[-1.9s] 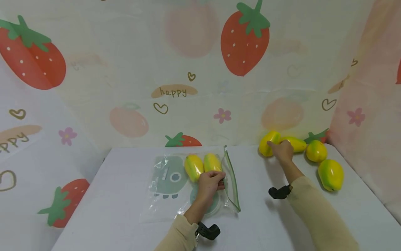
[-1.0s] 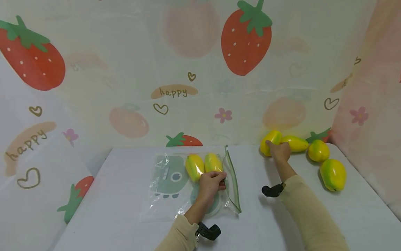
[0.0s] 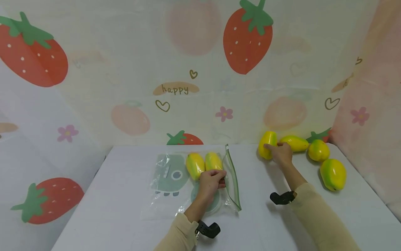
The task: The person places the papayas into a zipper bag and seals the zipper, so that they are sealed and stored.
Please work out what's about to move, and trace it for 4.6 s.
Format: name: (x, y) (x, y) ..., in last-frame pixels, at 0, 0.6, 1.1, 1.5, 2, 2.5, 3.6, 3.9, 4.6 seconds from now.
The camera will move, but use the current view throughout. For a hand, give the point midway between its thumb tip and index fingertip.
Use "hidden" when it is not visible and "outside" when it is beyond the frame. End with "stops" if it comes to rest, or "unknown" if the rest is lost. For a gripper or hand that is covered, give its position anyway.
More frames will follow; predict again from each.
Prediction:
yellow papaya: (268, 145) (268, 148) (268, 150) (268, 151) (267, 151) (264, 152) (254, 156) (251, 158) (241, 165)
right hand: (265, 143) (266, 145) (266, 146) (266, 147) (265, 148) (261, 148) (251, 152) (249, 153) (238, 160)

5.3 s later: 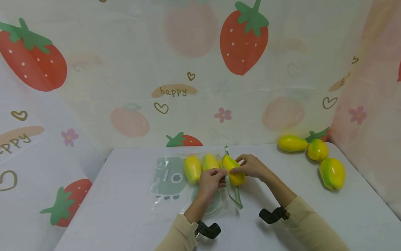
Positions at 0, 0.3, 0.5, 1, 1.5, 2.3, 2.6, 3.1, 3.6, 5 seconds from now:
yellow papaya: (193, 169) (189, 172) (187, 172) (179, 173) (174, 172) stops
yellow papaya: (211, 165) (207, 166) (204, 167) (197, 169) (192, 170) stops
yellow papaya: (233, 171) (228, 170) (226, 170) (217, 167) (211, 167) stops
right hand: (228, 164) (225, 163) (225, 163) (222, 163) (219, 164) (232, 156) (238, 153) (249, 147) (261, 141) (278, 139)

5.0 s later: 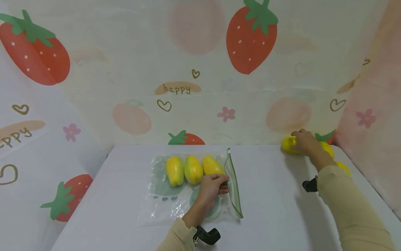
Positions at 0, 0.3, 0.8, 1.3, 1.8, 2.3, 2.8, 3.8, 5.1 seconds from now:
yellow papaya: (294, 145) (294, 146) (294, 146) (294, 146) (293, 147) (294, 146) (292, 150) (280, 159) (255, 164)
right hand: (282, 140) (283, 141) (286, 142) (285, 143) (285, 144) (287, 143) (283, 147) (273, 152) (250, 158)

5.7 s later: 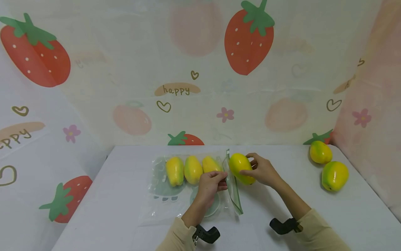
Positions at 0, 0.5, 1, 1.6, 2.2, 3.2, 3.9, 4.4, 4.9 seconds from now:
yellow papaya: (175, 171) (175, 171) (171, 172) (164, 173) (159, 174) stops
yellow papaya: (194, 170) (194, 170) (190, 170) (182, 172) (177, 172) stops
yellow papaya: (212, 167) (212, 167) (209, 168) (201, 169) (197, 170) stops
yellow papaya: (242, 169) (237, 173) (234, 174) (225, 171) (217, 167) (214, 165) stops
right hand: (238, 162) (232, 166) (228, 165) (224, 166) (223, 166) (226, 162) (237, 156) (250, 149) (262, 146)

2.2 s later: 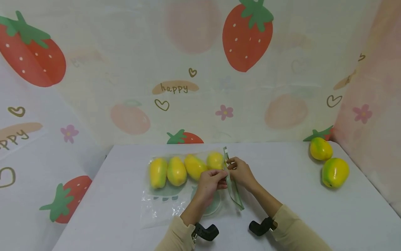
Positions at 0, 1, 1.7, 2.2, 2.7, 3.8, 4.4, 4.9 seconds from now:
right hand: (223, 164) (225, 160) (237, 154) (249, 147) (262, 143) (307, 147) (323, 155) (329, 162)

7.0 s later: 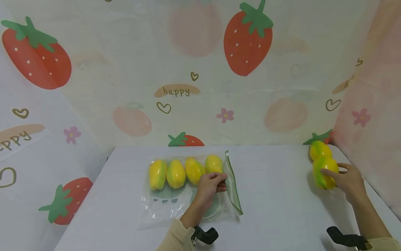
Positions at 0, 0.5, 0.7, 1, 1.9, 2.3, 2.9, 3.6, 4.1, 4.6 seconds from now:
yellow papaya with green stripe: (325, 172) (317, 170) (313, 170) (307, 168) (283, 167) (271, 168) (258, 172) (243, 181) (238, 193) (233, 195)
right hand: (321, 164) (314, 162) (309, 161) (303, 160) (277, 158) (266, 160) (254, 164) (239, 173) (229, 183) (227, 183)

